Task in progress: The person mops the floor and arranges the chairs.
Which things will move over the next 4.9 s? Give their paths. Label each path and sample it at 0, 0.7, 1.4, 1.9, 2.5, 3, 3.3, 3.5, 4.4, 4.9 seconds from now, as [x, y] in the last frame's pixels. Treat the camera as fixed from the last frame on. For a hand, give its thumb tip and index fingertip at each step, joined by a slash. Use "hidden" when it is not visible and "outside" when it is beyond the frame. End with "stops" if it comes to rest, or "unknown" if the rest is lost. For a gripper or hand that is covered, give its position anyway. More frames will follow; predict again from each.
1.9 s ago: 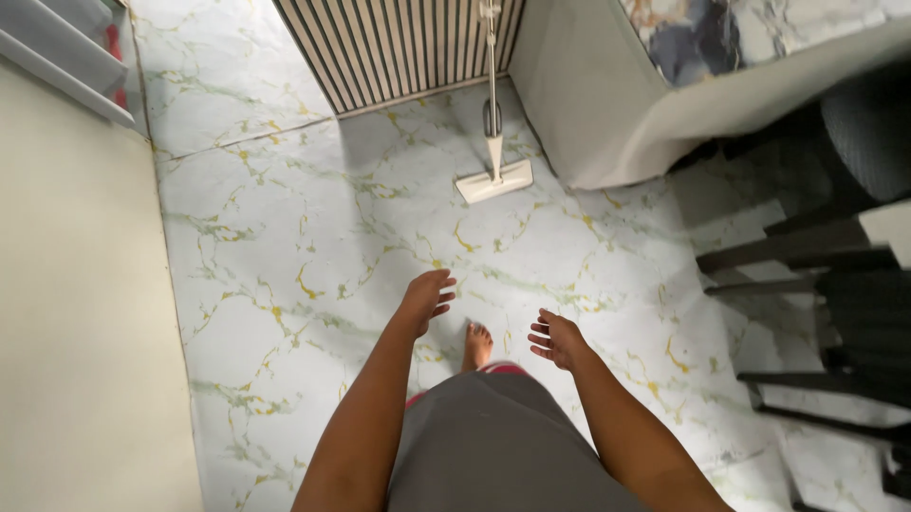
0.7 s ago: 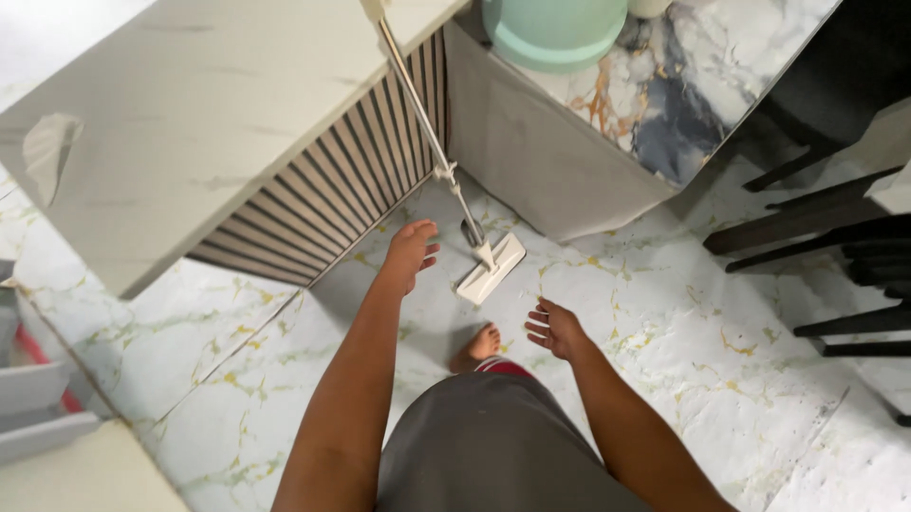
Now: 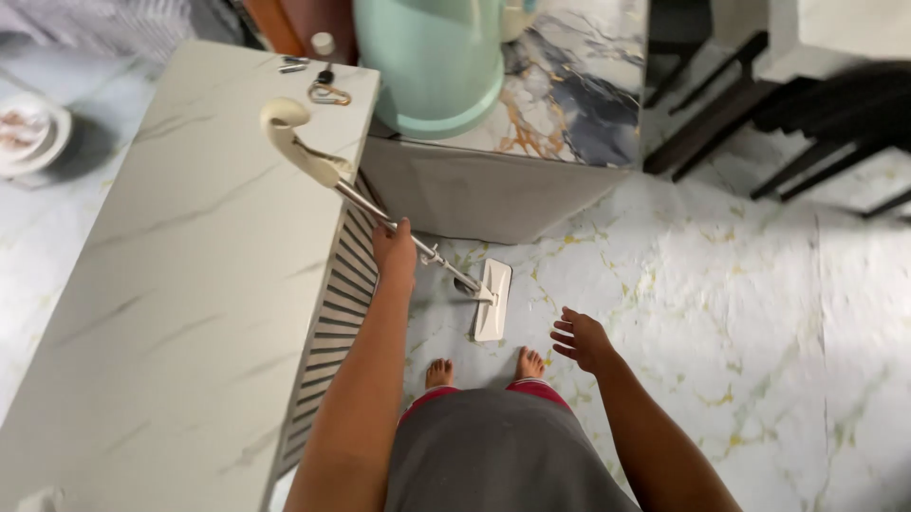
white flat spray mop with metal pole: [424, 252] [556, 294] [580, 359] [588, 359] [596, 369] [600, 385] [590, 401] [587, 406] outside outside
left hand: [406, 220]/[397, 225] [596, 320]/[584, 309] [661, 425]/[636, 393] [659, 411]/[654, 397] [672, 423]/[667, 406] [640, 408]/[612, 396] [634, 418]/[604, 412] [630, 427]/[593, 408] outside outside
right hand: [564, 310]/[560, 317] [672, 362]/[654, 355] [808, 462]/[761, 439] [869, 368]/[809, 366] [737, 393]/[718, 398] [661, 422]/[671, 433] [655, 435]/[659, 441] [649, 445]/[654, 465] outside outside

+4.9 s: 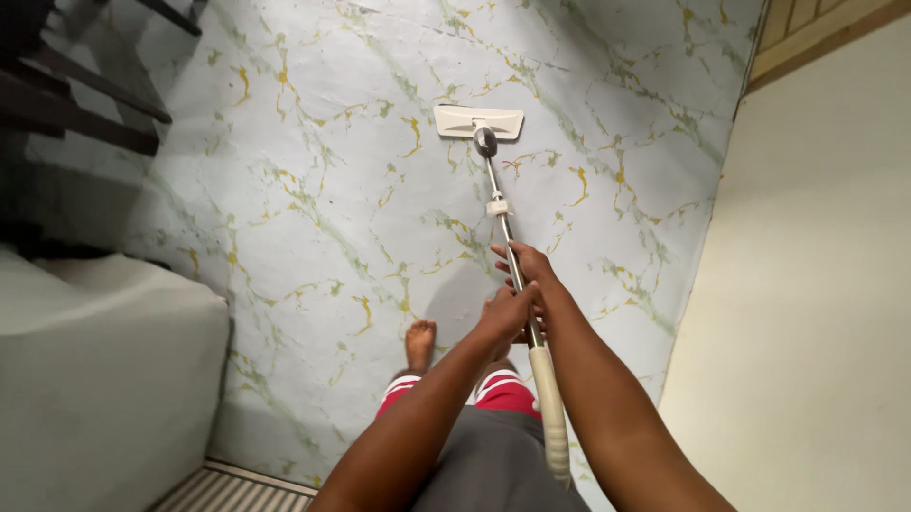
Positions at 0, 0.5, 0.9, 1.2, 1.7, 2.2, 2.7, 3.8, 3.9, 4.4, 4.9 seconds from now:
white flat spray mop with metal pole: [500, 210] [462, 245] [478, 293] [494, 310] [490, 286] [480, 240] [491, 203] [511, 3] outside outside [540, 35]
left hand: [534, 281]/[525, 297] [470, 319]/[471, 322] [490, 335]/[491, 335] [496, 352]/[499, 359] [499, 336]/[501, 343] [501, 295]/[506, 309] [499, 247]/[498, 259] [517, 37]/[523, 52] [513, 21]/[519, 30] [522, 8]/[521, 28] [548, 63]/[548, 86]
right hand: [512, 242]/[494, 251] [483, 357]/[465, 370] [465, 463]/[471, 460] [482, 481]/[493, 473] [487, 465]/[487, 458] [487, 378]/[486, 383] [504, 260]/[494, 271] [521, 11]/[513, 14] outside outside [556, 39]/[556, 43]

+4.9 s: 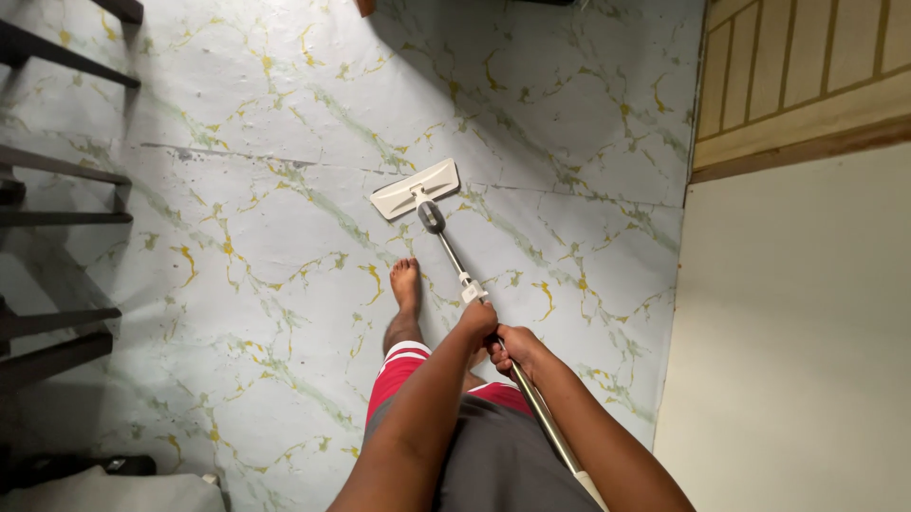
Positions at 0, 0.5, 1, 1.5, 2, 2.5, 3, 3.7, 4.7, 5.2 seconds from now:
white flat spray mop with metal pole: [474, 292] [437, 227] [484, 253] [511, 252] [435, 218] [509, 289] [547, 297] [524, 258] [555, 228] [563, 240]
left hand: [488, 300]/[492, 315] [453, 236]/[457, 250] [497, 252]/[506, 265] [526, 251]/[538, 260] [452, 226]/[462, 235] [522, 295]/[525, 306] [556, 309]/[551, 322] [531, 273]/[524, 285] [561, 243]/[551, 253] [566, 255]/[556, 266]
right hand: [489, 327]/[489, 341] [455, 257]/[448, 269] [509, 275]/[510, 293] [537, 267]/[545, 279] [454, 235]/[458, 246] [530, 325]/[527, 338] [567, 336]/[562, 349] [539, 293]/[537, 302] [576, 260]/[575, 270] [588, 270]/[593, 278]

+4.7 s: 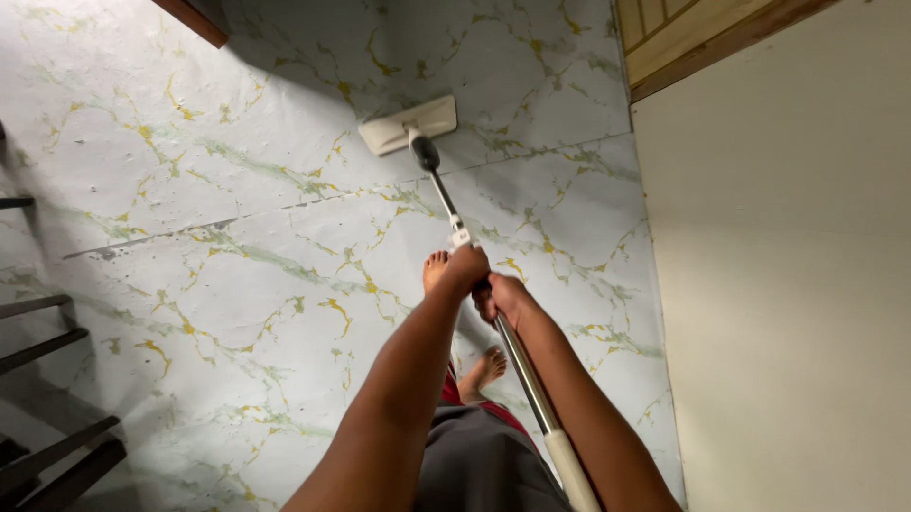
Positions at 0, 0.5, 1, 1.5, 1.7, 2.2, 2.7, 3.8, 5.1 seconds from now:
white flat spray mop with metal pole: [461, 239] [477, 246] [547, 312] [509, 213] [502, 181] [552, 259] [563, 223] [608, 272] [611, 238]
left hand: [479, 246]/[476, 257] [495, 251]/[490, 263] [561, 314]/[560, 325] [523, 233]/[519, 237] [514, 197]/[519, 209] [562, 267]/[560, 281] [576, 229]/[575, 240] [618, 274]/[615, 288] [619, 239]/[621, 257]
right hand: [485, 274]/[483, 290] [498, 282]/[502, 293] [582, 357]/[575, 373] [532, 247]/[532, 258] [524, 218]/[522, 225] [585, 299]/[589, 313] [597, 257]/[605, 271] [653, 310]/[651, 327] [660, 268]/[670, 284]

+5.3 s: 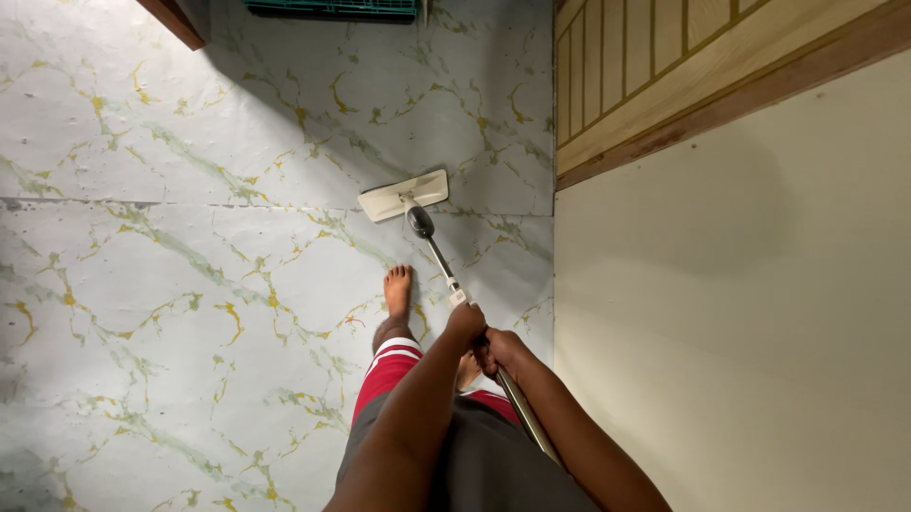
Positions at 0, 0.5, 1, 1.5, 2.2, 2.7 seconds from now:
white flat spray mop with metal pole: [458, 297] [413, 207] [417, 247] [423, 269] [376, 228] [405, 242]
left hand: [477, 302]/[477, 317] [433, 220]/[433, 231] [441, 259]/[442, 267] [444, 274]/[450, 287] [402, 228]/[407, 239] [429, 239]/[445, 249]
right hand: [483, 330]/[482, 346] [427, 235]/[424, 241] [438, 273]/[435, 283] [450, 294]/[448, 308] [395, 240]/[397, 251] [431, 248]/[447, 262]

